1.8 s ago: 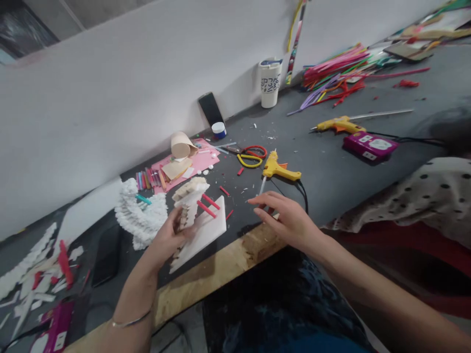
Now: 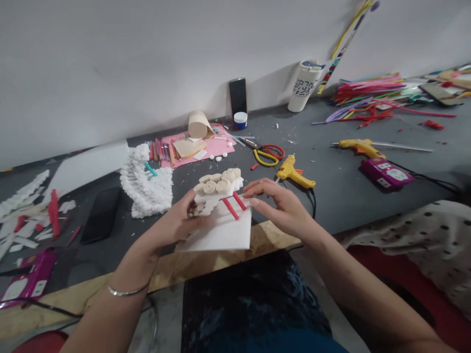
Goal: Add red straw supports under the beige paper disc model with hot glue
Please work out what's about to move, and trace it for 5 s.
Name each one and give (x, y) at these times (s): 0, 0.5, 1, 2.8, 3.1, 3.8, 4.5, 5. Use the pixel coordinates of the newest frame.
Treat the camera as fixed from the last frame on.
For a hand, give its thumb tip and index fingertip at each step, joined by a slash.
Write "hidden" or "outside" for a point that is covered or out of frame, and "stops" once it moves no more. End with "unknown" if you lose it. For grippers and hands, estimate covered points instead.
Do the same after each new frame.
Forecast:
left hand: (214, 221)/(215, 192) (214, 216)/(207, 182) (193, 216)/(188, 194) (202, 222)/(201, 200) stops
right hand: (250, 201)/(245, 199) (237, 205)/(229, 199) (233, 207)/(227, 202) (240, 207)/(235, 191) (239, 207)/(237, 196) (233, 211)/(229, 192) (241, 207)/(236, 197) (252, 216)/(264, 226)

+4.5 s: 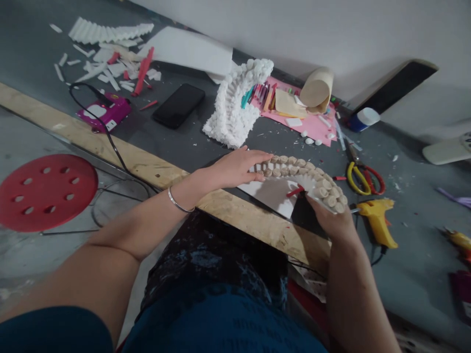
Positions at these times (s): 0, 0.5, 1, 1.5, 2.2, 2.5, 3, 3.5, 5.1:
beige paper disc model on white base: (291, 182) (290, 181) (288, 180) (288, 180) (276, 177) (274, 170) (282, 163) (280, 155) (287, 168)
left hand: (262, 178)/(278, 158) (262, 177)/(277, 157) (262, 177)/(277, 157) (262, 178)/(276, 158) (265, 194)/(270, 196) (261, 198)/(268, 197) (262, 190)/(273, 190) (262, 184)/(267, 168) (279, 166)/(278, 153)
right hand: (305, 194)/(302, 182) (311, 211)/(308, 227) unknown

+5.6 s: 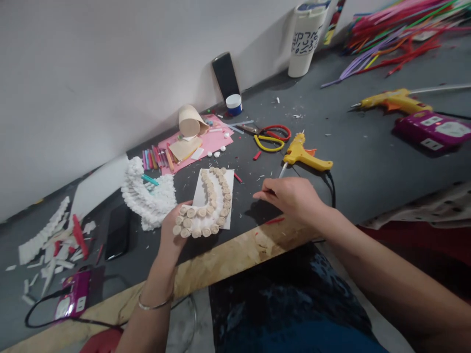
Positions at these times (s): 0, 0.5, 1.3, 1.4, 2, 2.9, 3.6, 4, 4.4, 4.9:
beige paper disc model on white base: hidden hidden (209, 209) (209, 210) (203, 207) (202, 200) (197, 195) (200, 193) (201, 192) (203, 195)
right hand: (257, 194)/(269, 198) (259, 208)/(240, 212) (237, 225)/(233, 214) (237, 225)/(233, 214) (230, 205)/(235, 197) (240, 180)/(245, 182) (241, 179)/(247, 189) (239, 182)/(251, 198) (231, 190)/(231, 196) (232, 189)/(232, 195)

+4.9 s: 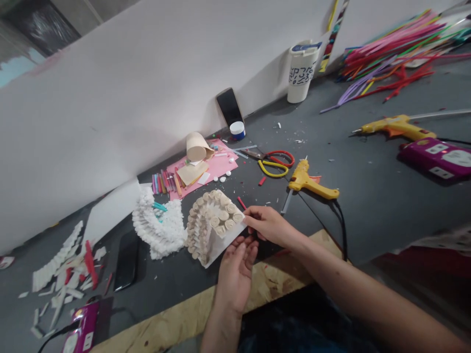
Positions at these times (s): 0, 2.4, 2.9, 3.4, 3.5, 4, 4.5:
beige paper disc model on white base: (214, 227) (205, 225) stops
short red straw piece: (241, 203) (241, 203) (241, 203) (238, 196) (239, 196) (239, 210) (218, 196)
right hand: (242, 218)/(242, 224) (242, 205)/(246, 215) (246, 203)/(245, 210) (248, 199)/(248, 198) (242, 200)/(246, 198) (247, 212)/(245, 210) (224, 197)/(221, 196)

